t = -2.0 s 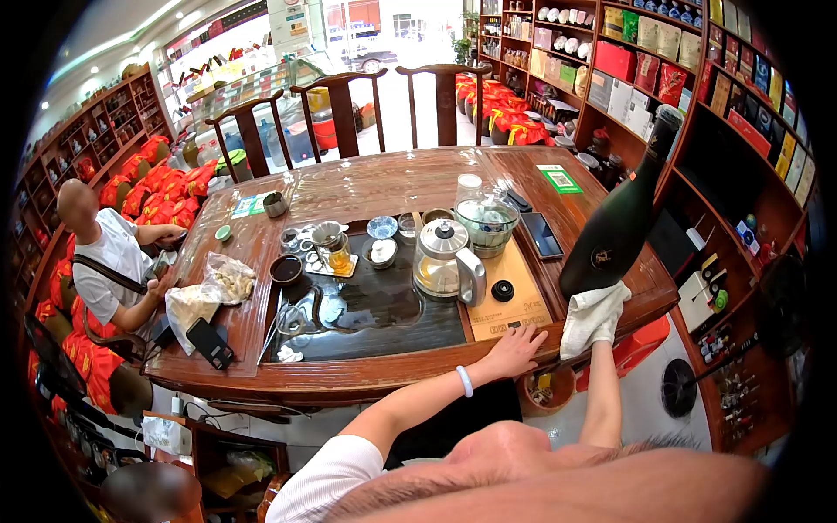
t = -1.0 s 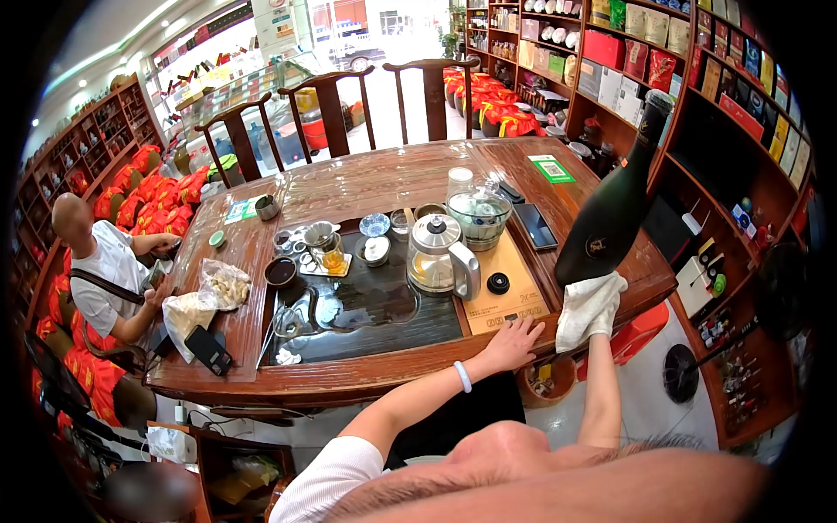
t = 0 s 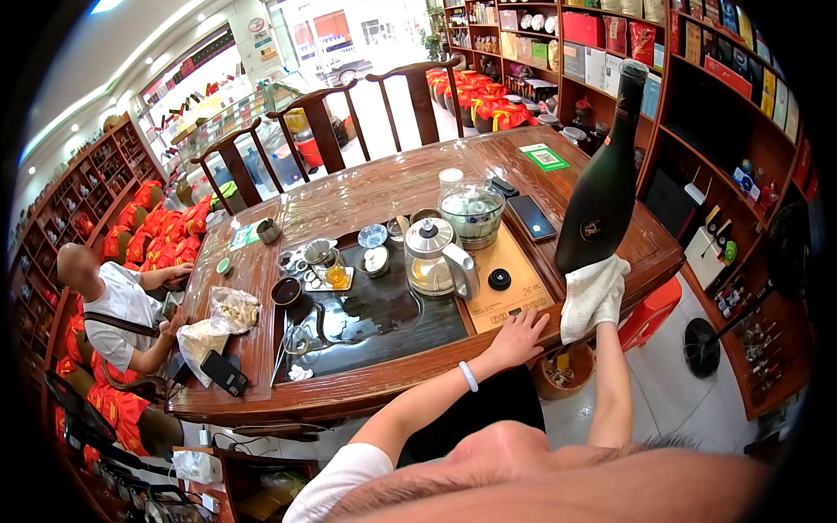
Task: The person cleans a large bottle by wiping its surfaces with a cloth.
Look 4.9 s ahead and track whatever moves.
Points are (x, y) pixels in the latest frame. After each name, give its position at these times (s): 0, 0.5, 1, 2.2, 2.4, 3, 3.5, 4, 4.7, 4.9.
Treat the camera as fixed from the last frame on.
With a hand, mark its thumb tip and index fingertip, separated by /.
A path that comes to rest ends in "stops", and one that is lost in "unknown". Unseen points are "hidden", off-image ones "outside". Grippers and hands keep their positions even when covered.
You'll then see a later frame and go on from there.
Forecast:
white cloth: (592, 294) (592, 294) (592, 294) (590, 297) (586, 302) (585, 318) (555, 275) (578, 197) (564, 218) (578, 187)
left hand: (539, 349)/(546, 313) (539, 350)/(546, 313) (539, 350)/(546, 313) (539, 349)/(546, 313) (541, 348)/(546, 315) (556, 338)/(556, 303) (535, 256)/(540, 252) (577, 184)/(569, 163) (565, 202)/(571, 191) (583, 168)/(590, 160)
right hand: (603, 275)/(602, 272) (611, 269)/(603, 266) (605, 275)/(604, 271) (611, 275)/(604, 278) (619, 280)/(612, 282) (577, 301)/(579, 299) (592, 315)/(587, 317) (599, 106)/(619, 108) (618, 120)/(619, 116) (621, 123)/(619, 117)

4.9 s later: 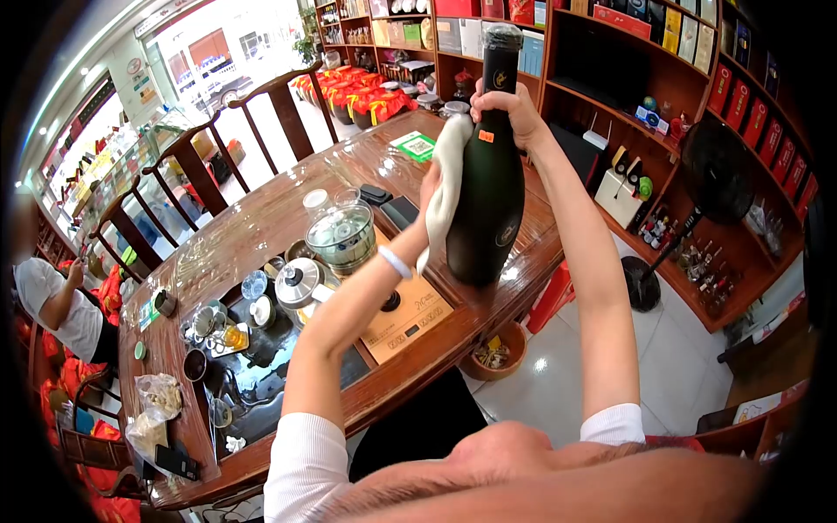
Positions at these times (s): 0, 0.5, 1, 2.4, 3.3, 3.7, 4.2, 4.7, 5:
white cloth: (446, 183) (440, 216) (461, 243) (455, 266) (451, 256) (454, 200) (450, 168) (454, 261) (459, 272)
left hand: (447, 162)/(456, 149) (461, 205)/(445, 182) (473, 237)/(437, 211) (476, 280)/(437, 252) (458, 259)/(435, 228) (451, 185)/(451, 172) (454, 138)/(471, 133) (477, 280)/(440, 251) (479, 293)/(441, 268)
right hand: (480, 103)/(478, 96) (475, 101)/(474, 96) (472, 97)/(475, 96) (471, 101)/(480, 101) (469, 103)/(480, 104) (471, 83)/(478, 99) (480, 82)/(482, 104) stops

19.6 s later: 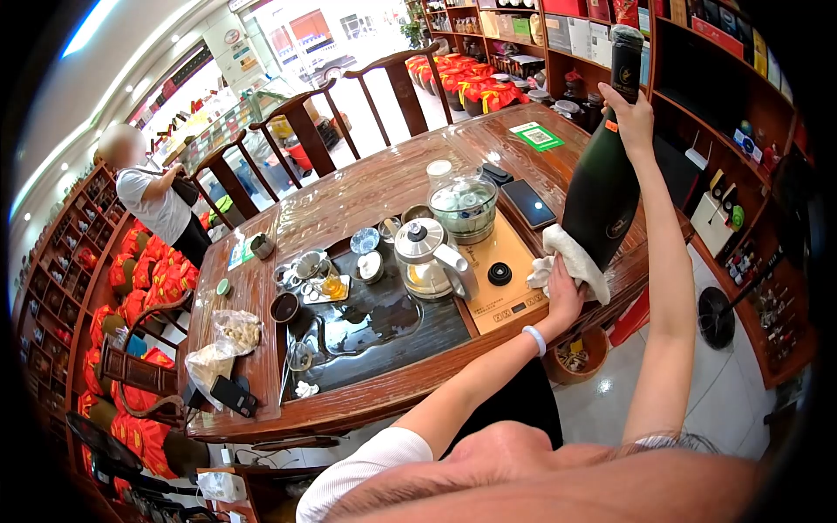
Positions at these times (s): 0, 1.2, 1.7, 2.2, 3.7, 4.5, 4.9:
white cloth: (572, 260) (571, 261) (571, 261) (571, 260) (584, 279) (637, 93) (630, 128)
left hand: (583, 286)/(557, 252) (582, 286)/(557, 253) (582, 286)/(557, 253) (582, 285)/(557, 253) (587, 289)/(579, 262) (602, 295)/(601, 272) (600, 294)/(599, 273)

